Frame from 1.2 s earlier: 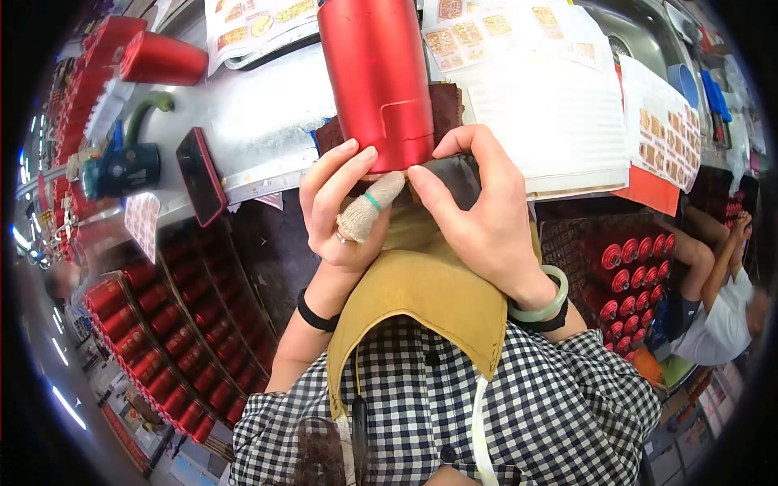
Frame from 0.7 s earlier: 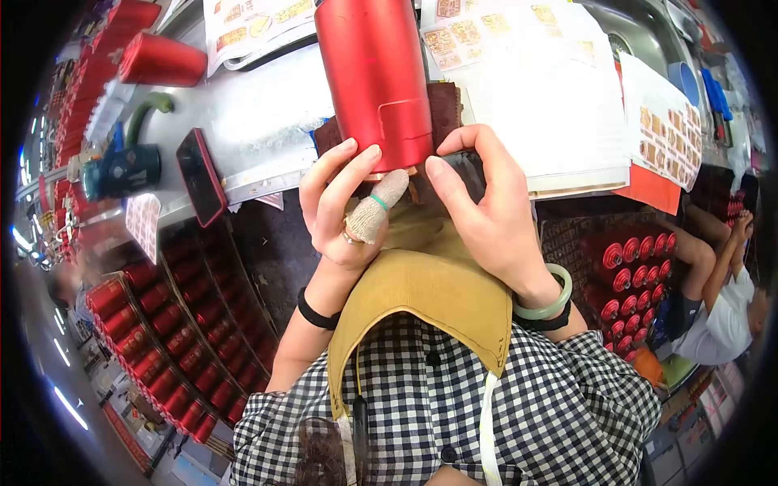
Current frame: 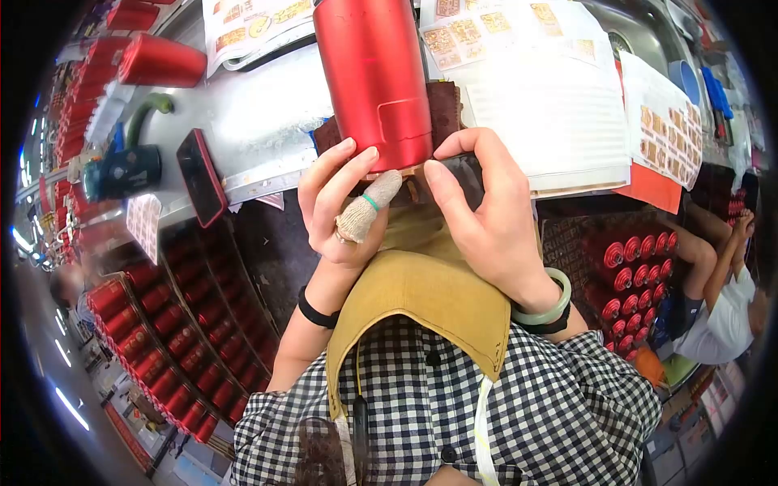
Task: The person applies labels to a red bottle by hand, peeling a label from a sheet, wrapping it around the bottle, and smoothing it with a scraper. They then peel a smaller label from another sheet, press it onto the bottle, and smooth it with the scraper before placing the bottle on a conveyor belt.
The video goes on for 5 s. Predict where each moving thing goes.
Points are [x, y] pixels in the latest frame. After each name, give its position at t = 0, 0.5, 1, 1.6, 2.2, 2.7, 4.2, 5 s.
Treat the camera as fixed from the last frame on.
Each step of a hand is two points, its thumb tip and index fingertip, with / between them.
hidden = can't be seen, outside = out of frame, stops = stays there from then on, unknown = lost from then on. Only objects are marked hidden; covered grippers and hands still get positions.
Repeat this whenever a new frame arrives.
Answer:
dark flat scraper: [464, 177] [453, 175] [474, 168] [469, 155] [435, 170] hidden [434, 170] [427, 186]
left hand: [386, 170]/[386, 165] [390, 176]/[385, 168] [392, 177]/[398, 170] [406, 178]/[406, 161] [383, 165]/[336, 115] [391, 149]/[345, 101] [387, 157]/[329, 104] [389, 160]/[333, 99]
right hand: [435, 172]/[445, 154] [416, 172]/[439, 152] [451, 154]/[451, 147] [503, 162]/[493, 137] [459, 210]/[438, 196] unknown

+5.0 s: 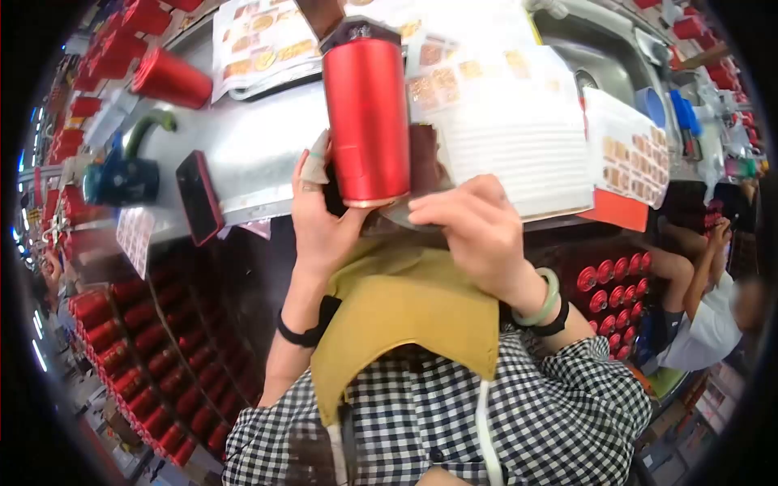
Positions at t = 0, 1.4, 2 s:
small gold label: hidden [598, 109] [568, 30]
left hand: [374, 192]/[330, 136] [394, 194]/[343, 116] [381, 195]/[314, 115]
right hand: [444, 218]/[424, 214] [598, 98]/[604, 98] [572, 30]/[576, 28]

